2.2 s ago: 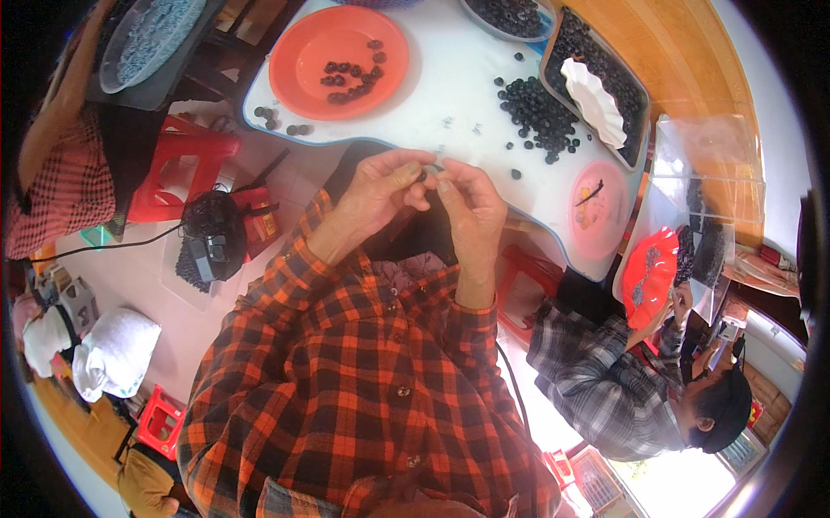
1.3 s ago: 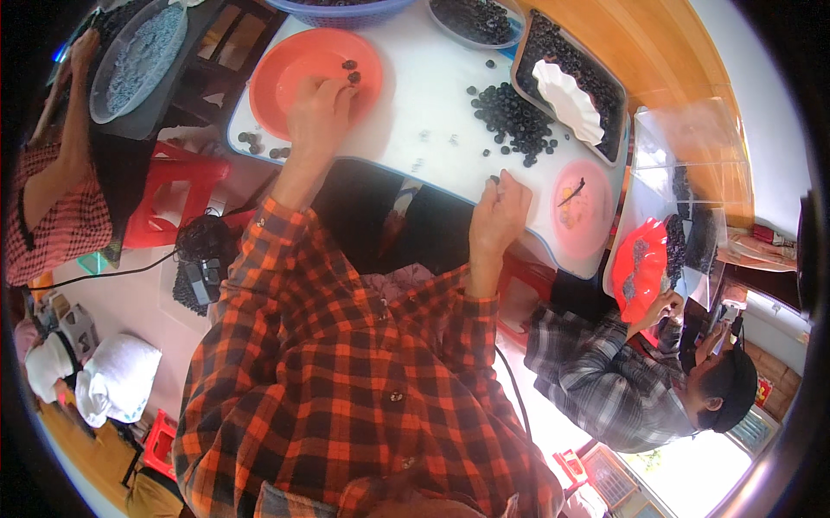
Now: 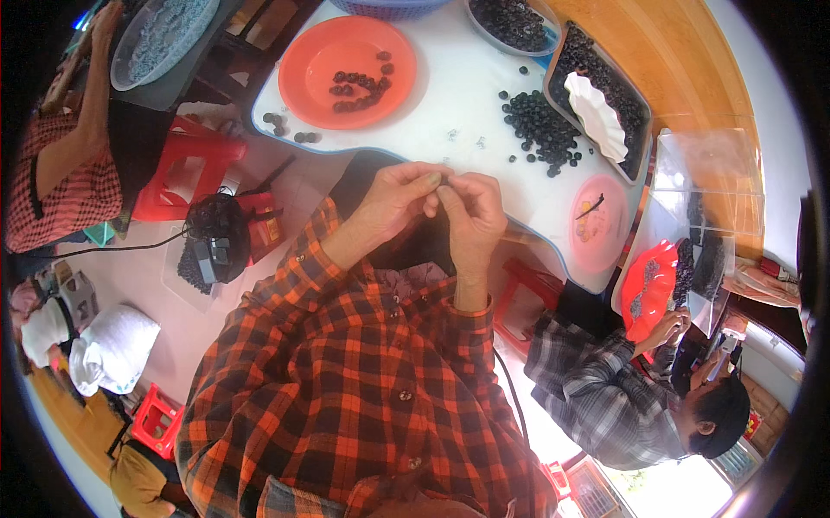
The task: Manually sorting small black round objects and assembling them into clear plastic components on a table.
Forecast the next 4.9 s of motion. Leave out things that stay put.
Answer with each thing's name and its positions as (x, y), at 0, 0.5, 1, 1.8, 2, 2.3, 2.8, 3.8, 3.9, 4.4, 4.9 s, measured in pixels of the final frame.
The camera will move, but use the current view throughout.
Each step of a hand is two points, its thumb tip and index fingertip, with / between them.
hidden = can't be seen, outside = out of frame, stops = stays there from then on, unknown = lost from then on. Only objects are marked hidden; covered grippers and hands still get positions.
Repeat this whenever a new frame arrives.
small black round cap: (442, 180) (436, 183) (431, 185) (428, 183) (427, 186) (427, 185) (430, 183) (422, 179) (427, 182) (427, 180) (423, 174)
left hand: (433, 175)/(449, 171) (433, 175)/(443, 179) (429, 172)/(436, 185) (426, 167)/(430, 185) (428, 169)/(430, 188) (425, 168)/(429, 186) (429, 170)/(432, 188) (417, 162)/(425, 178) (417, 165)/(429, 177) (416, 172)/(428, 167) (410, 169)/(424, 163)
right hand: (445, 188)/(454, 183) (441, 189)/(446, 185) (436, 190)/(445, 185) (426, 192)/(441, 189) (427, 192)/(442, 190) (428, 193)/(440, 191) (433, 193)/(441, 188) (451, 189)/(463, 190) (462, 183)/(472, 185) (476, 178)/(479, 177) (454, 167)/(454, 152)

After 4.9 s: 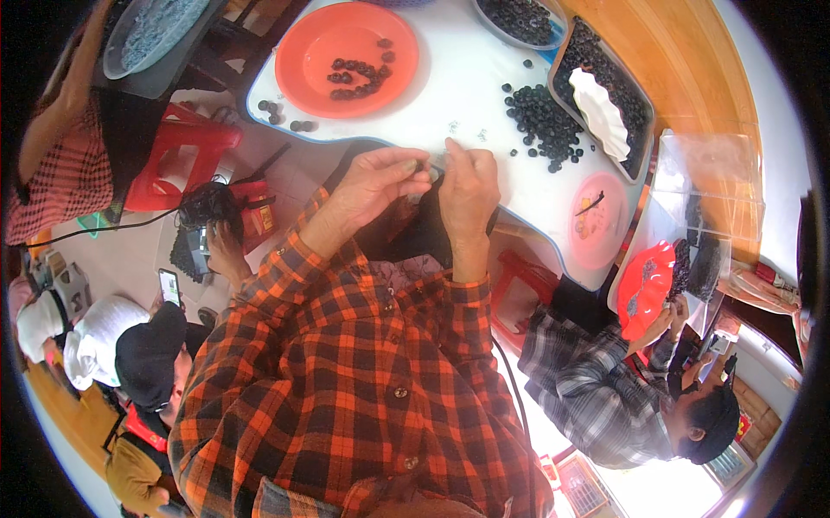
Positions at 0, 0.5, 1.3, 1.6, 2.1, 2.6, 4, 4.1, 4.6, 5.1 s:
small black round cap: (421, 166) (419, 164) (428, 169) (427, 170) (433, 181) (434, 181) (444, 180) stops
tiny translucent insert: hidden hidden hidden hidden (476, 164) (475, 164) (450, 181) (450, 181) (445, 183) hidden
left hand: (408, 161)/(423, 154) (405, 161)/(422, 153) (417, 165)/(430, 157) (417, 165)/(432, 158) (426, 174)/(439, 172) stops
right hand: (453, 159)/(454, 145) (452, 165)/(455, 159) (437, 174)/(440, 167) (439, 177)/(441, 168) (475, 181)/(479, 175) (479, 169)/(485, 159) (447, 186)/(454, 179) (446, 186)/(453, 178) (443, 187)/(449, 179) (441, 186)/(444, 180)

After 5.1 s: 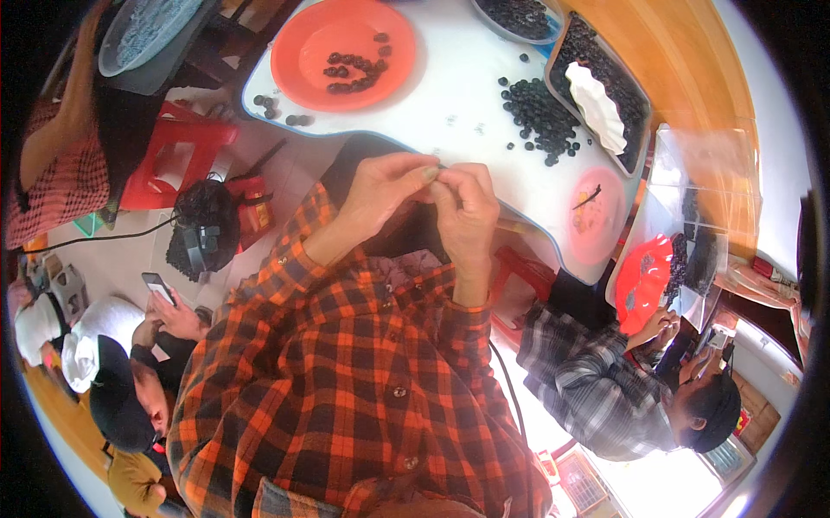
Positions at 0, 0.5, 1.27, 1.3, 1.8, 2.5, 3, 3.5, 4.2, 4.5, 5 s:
small black round cap: hidden hidden hidden hidden hidden hidden hidden hidden (477, 195) (455, 204) (415, 167)
left hand: (426, 168)/(437, 162) (417, 161)/(434, 156) (389, 125)/(400, 119) (381, 118)/(390, 111) (354, 77)/(352, 71) (475, 140)/(481, 132) (508, 147)/(517, 138) (498, 151)/(508, 136) (471, 189)/(481, 184) (447, 196)/(459, 194) (407, 158)/(424, 156)
right hand: (439, 180)/(442, 174) (443, 181)/(449, 167) (455, 172)/(459, 163) (458, 171)/(463, 162) (513, 162)/(522, 153) (508, 159)/(518, 157) (523, 165)/(527, 164) (520, 164)/(526, 159) (508, 162)/(511, 154) (502, 162)/(508, 156) (445, 157)/(444, 142)

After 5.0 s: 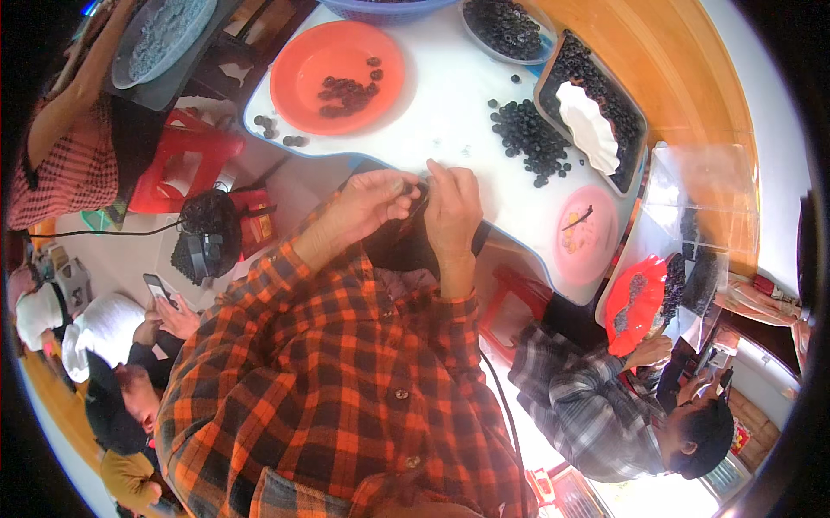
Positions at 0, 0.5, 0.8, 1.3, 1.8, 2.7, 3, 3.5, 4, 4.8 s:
small black round cap: (406, 188) (403, 177) (387, 177) (392, 174) (401, 177) (414, 183) (418, 178) (420, 181) (429, 186) (437, 189)
tiny translucent insert: hidden hidden (414, 164) (410, 169) (406, 174) (419, 183) (424, 185) (430, 188) (443, 191) (453, 189)
left hand: (398, 179)/(415, 177) (393, 169)/(413, 165) (376, 167)/(395, 165) (378, 166)/(397, 165) (389, 169)/(405, 166) (404, 176)/(420, 174) (408, 171)/(427, 172) (409, 172)/(430, 170) (419, 175)/(439, 174) (425, 179)/(443, 180)
right hand: (435, 178)/(435, 165) (429, 177)/(430, 169) (424, 175)/(425, 159) (423, 162)/(424, 158) (416, 180)/(416, 173) (425, 190)/(426, 171) (429, 190)/(428, 174) (438, 196)/(452, 176) (450, 196)/(461, 183) (459, 195)/(458, 184)

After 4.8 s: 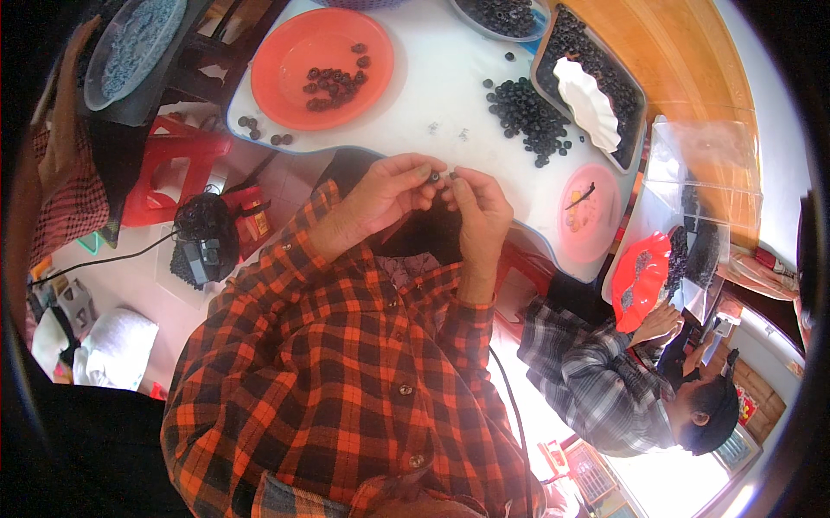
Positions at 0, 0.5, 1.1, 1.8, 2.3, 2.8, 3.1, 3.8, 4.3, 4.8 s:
right hand: (459, 181)/(456, 169) (451, 183)/(454, 176) (446, 187)/(452, 175) (447, 186)/(451, 177) (448, 187)/(452, 178) (444, 188)/(449, 178) (444, 189)/(449, 179) (435, 186)/(436, 178) (429, 193)/(433, 182) (444, 192)/(445, 182)

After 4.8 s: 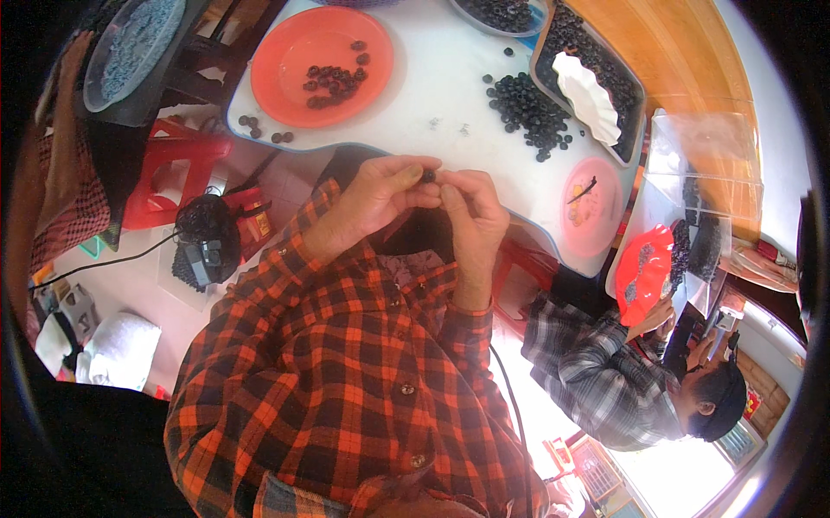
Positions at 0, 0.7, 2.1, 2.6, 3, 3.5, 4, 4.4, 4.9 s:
small black round cap: (428, 175) (434, 174) (444, 178) (446, 180) (447, 179) (447, 177) (447, 178) (447, 180) (441, 175)
left hand: (412, 167)/(434, 164) (420, 170)/(440, 164) (430, 169)/(443, 165) (432, 168)/(446, 165) (432, 168)/(447, 165) (429, 168)/(448, 163) (429, 170)/(447, 166) (432, 174)/(449, 168) (426, 167)/(447, 162)

